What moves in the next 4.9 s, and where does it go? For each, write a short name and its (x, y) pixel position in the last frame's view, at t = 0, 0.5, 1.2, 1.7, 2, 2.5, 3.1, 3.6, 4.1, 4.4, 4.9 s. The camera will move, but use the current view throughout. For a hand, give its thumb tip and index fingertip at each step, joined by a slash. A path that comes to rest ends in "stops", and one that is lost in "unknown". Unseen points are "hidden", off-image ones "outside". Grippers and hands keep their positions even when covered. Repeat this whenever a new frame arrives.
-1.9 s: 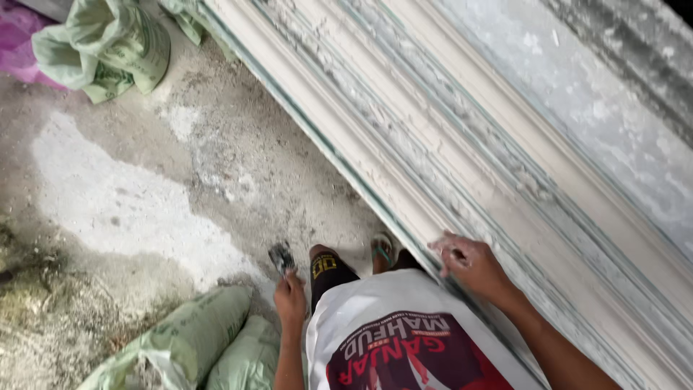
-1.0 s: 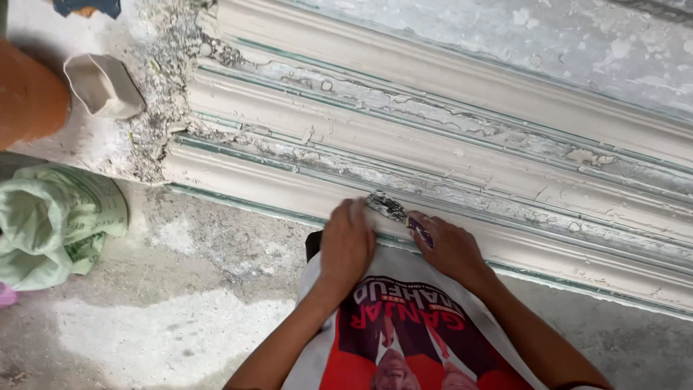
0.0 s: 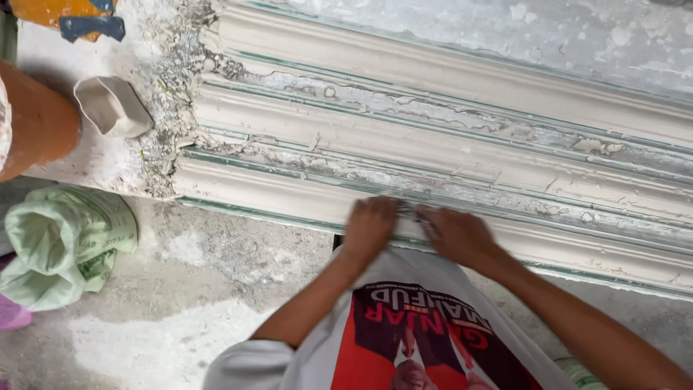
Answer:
metal putty scraper with purple handle: (407, 209) (348, 200) (243, 172) (207, 156) (176, 164) (230, 158) (280, 157) (487, 207) (366, 200) (510, 230) (420, 191)
left hand: (387, 212)/(389, 206) (327, 198)/(329, 190) (220, 180)/(224, 169) (190, 199)/(191, 179) (183, 170)/(182, 164) (231, 163)/(226, 158) (283, 166)/(266, 168) (496, 207)/(490, 210) (339, 205)/(372, 194) (514, 234)/(517, 226) (420, 196)/(394, 198)
right hand: (426, 227)/(421, 219) (366, 218)/(357, 200) (260, 189)/(247, 168) (215, 170)/(221, 166) (172, 222)/(185, 173) (419, 240)/(475, 243) (454, 240)/(507, 249) (457, 247)/(502, 250) (631, 271)/(675, 274) (612, 268)/(671, 281) (615, 271)/(665, 285)

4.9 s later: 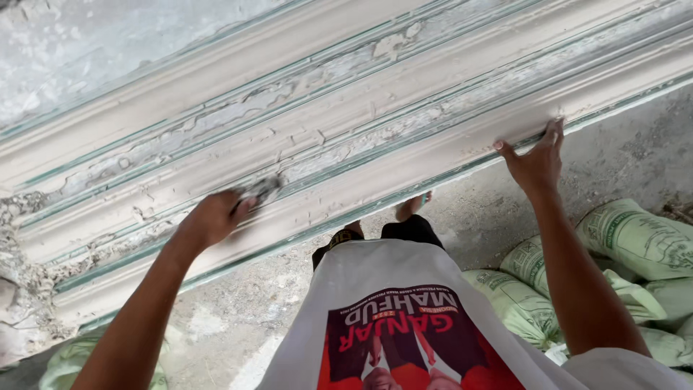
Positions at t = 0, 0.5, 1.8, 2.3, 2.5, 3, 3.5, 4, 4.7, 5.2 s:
metal putty scraper with purple handle: (256, 194) (498, 82) (407, 131) outside (665, 42) (591, 86) (592, 75) outside (610, 54) outside
left hand: (253, 201)/(239, 215) (494, 76)/(488, 86) (414, 136)/(388, 154) outside (653, 50)/(660, 28) (610, 83)/(581, 77) (583, 88)/(588, 70) outside (625, 55)/(592, 76) outside
right hand: (496, 141)/(555, 121) (514, 150)/(552, 116) (657, 74)/outside outside outside outside outside outside outside outside

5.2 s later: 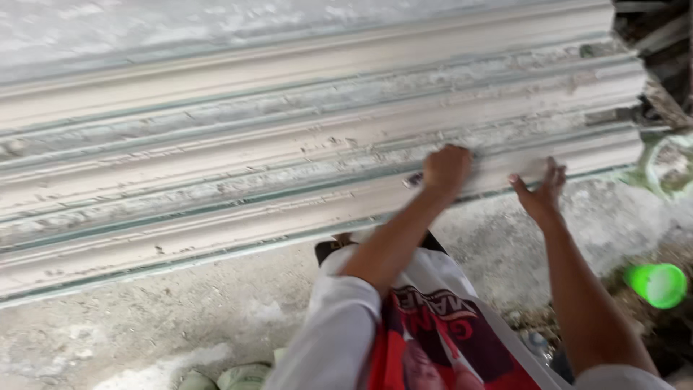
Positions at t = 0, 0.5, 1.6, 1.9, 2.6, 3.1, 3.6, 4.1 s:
metal putty scraper with purple handle: (450, 167) (376, 163) (456, 175) (400, 185) (469, 167) (473, 150) (505, 146) (499, 145)
left hand: (455, 164)/(455, 163) (377, 168)/(354, 179) (444, 183)/(451, 169) (388, 194)/(398, 178) (459, 177)/(464, 164) (478, 153)/(457, 153) (507, 151)/(496, 136) (493, 151)/(489, 144)
right hand: (512, 177)/(552, 158) (511, 176)/(563, 156) (612, 165)/(627, 154) (612, 166)/(629, 154) (613, 164)/(629, 150) (614, 164)/(626, 155) stops

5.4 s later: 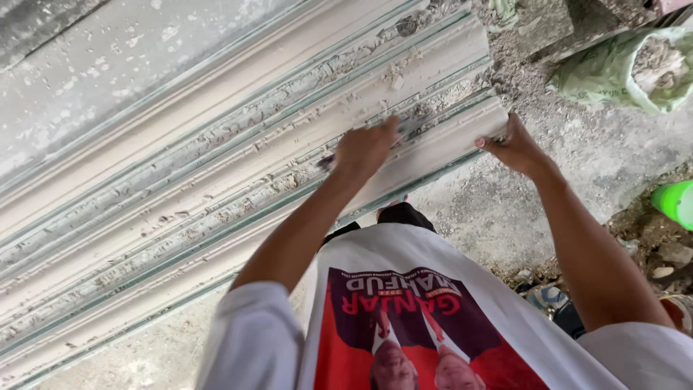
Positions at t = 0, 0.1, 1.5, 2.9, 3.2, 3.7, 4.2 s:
metal putty scraper with purple handle: (394, 134) (373, 148) (318, 176) (250, 358) outside outside outside
left hand: (386, 147)/(385, 136) (366, 158)/(366, 144) (319, 179)/(307, 183) (265, 360)/(259, 359) outside outside outside
right hand: (473, 146)/(496, 132) (471, 146)/(495, 132) (464, 145)/(486, 127) (315, 179)/(311, 172) (140, 308)/(171, 302) outside outside

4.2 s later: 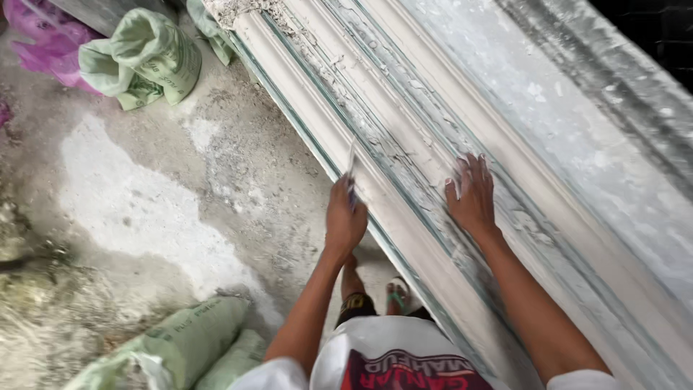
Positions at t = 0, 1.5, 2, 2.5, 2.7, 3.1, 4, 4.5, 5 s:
metal putty scraper with purple handle: (351, 171) (280, 18) (292, 22) (334, 95) (341, 92) (418, 185) (573, 361) outside outside
left hand: (359, 204)/(348, 175) (281, 38)/(274, 24) (283, 45)/(284, 51) (306, 99)/(318, 103) (311, 92)/(323, 96) (391, 183)/(403, 192) (543, 354)/(548, 357) outside outside
right hand: (449, 183)/(458, 162) (442, 182)/(450, 160) (439, 178)/(448, 157) (438, 176)/(451, 159) (419, 187)/(435, 178) (413, 239)/(431, 237) outside outside outside

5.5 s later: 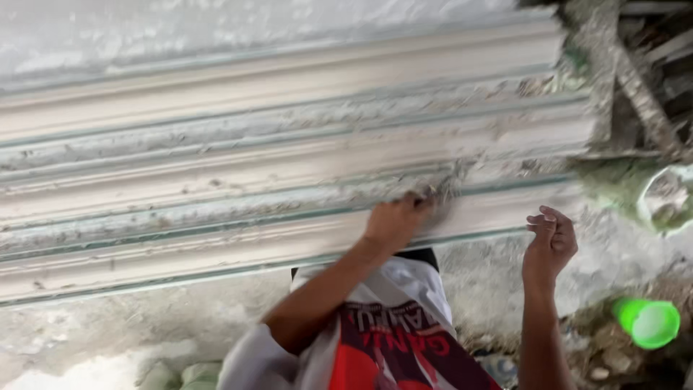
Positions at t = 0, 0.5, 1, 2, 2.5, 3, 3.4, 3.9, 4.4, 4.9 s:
metal putty scraper with purple handle: (441, 190) (413, 188) (588, 177) (490, 82) (503, 81) (433, 157) (179, 350) outside outside outside
left hand: (420, 206)/(428, 201) (395, 218)/(400, 212) (571, 191)/(572, 195) (463, 115)/(468, 92) (481, 107)/(475, 91) (417, 195)/(414, 176) (201, 374)/(186, 360) outside outside outside
right hand: (554, 217)/(543, 210) (613, 155)/(595, 143) (596, 174)/(577, 169) (606, 137)/(580, 127) (590, 130)/(573, 131) (639, 121)/(638, 121) (304, 205)/(305, 213) outside/(24, 295) outside outside

